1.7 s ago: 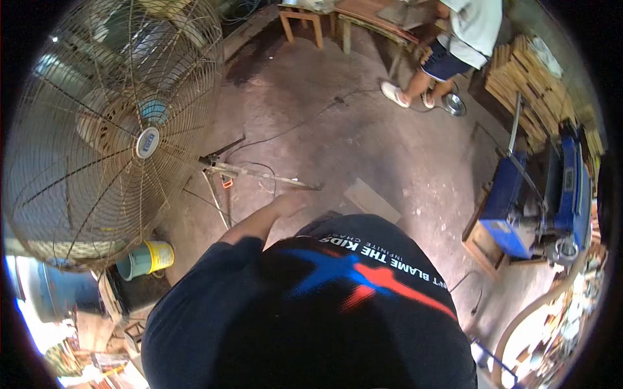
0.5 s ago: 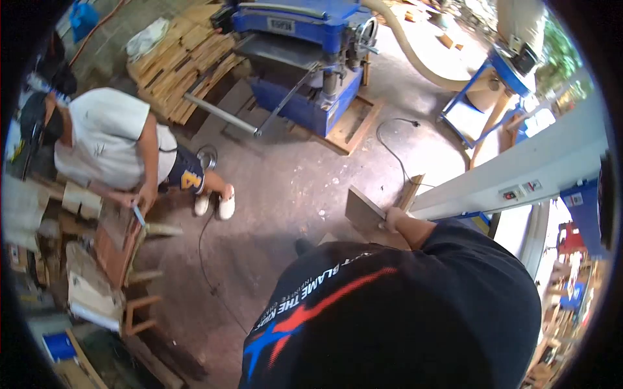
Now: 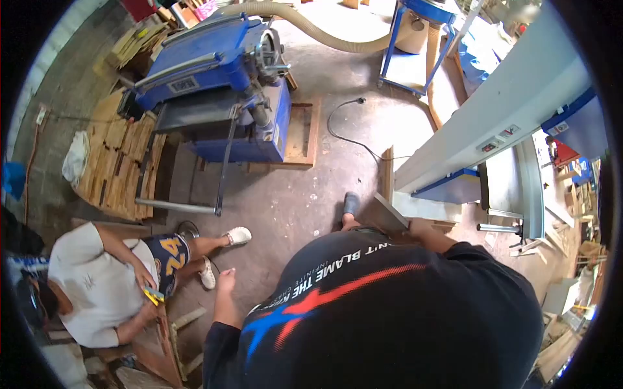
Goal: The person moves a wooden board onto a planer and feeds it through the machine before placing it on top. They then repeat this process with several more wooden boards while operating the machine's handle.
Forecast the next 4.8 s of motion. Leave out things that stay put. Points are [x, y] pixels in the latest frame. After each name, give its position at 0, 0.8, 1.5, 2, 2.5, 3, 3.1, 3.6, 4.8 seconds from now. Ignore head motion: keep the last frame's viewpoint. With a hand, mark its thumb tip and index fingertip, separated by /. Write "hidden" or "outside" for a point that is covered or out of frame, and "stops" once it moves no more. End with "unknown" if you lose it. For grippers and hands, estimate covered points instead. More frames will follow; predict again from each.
flat wooden board: [383, 216] [397, 127] [403, 86] [368, 12] outside outside outside outside outside
left hand: [235, 269]/[237, 274] [325, 123]/[319, 126] [334, 45]/[330, 48] [302, 22]/[296, 24] [276, 24]/[271, 30] [273, 16]/[271, 21] [273, 18]/[269, 22] [295, 9]/[294, 12] [283, 7]/[285, 12]
right hand: [402, 234]/[407, 227] [406, 141]/[413, 142] [419, 96]/[425, 103] [384, 11]/[388, 15] outside outside outside outside outside

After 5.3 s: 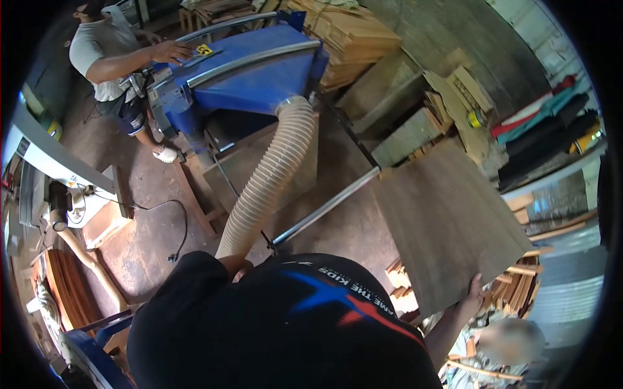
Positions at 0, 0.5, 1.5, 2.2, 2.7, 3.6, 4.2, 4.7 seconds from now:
flat wooden board: [450, 226] [333, 91] [249, 68] hidden hidden hidden hidden hidden
left hand: [259, 273]/[253, 271] [253, 291]/[248, 294] [208, 362]/[207, 362] unknown
right hand: [480, 273]/[471, 267] [397, 108]/[378, 109] [267, 91]/[259, 92] [220, 222]/[220, 210] [176, 250]/[174, 246] [198, 279]/[196, 273] [138, 327]/[136, 324] [148, 329]/[147, 324]

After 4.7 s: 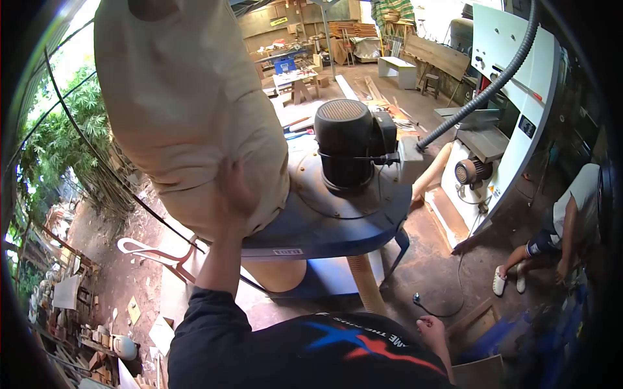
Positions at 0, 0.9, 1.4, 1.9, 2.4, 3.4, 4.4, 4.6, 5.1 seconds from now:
left hand: [262, 182]/[245, 159] [406, 167]/[406, 157] [403, 122]/[398, 119] [398, 145]/[393, 140] [400, 150]/[400, 143] [436, 142]/[423, 127] [337, 345]/[332, 337] [334, 345]/[329, 338] [349, 362]/[343, 355]
right hand: [419, 322]/[421, 319] [461, 365]/[459, 363] [467, 328]/[466, 327] [451, 315]/[452, 316] [458, 319]/[459, 320] [462, 357]/[462, 356] outside/[422, 384] outside/[409, 388] outside

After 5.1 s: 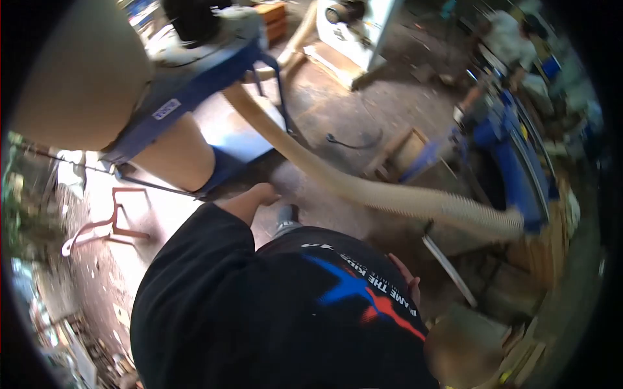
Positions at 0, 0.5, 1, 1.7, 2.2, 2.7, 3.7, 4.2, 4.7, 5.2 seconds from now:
left hand: [282, 200]/[273, 197] [395, 259]/[391, 251] [443, 268]/[447, 258] [442, 267]/[439, 258] [441, 264]/[438, 257] stops
right hand: [423, 277]/[389, 258] [459, 339]/[443, 320] [498, 315]/[486, 302] [491, 278]/[488, 281] [490, 272]/[486, 279] [485, 273]/[483, 279] [489, 272]/[486, 282] stops

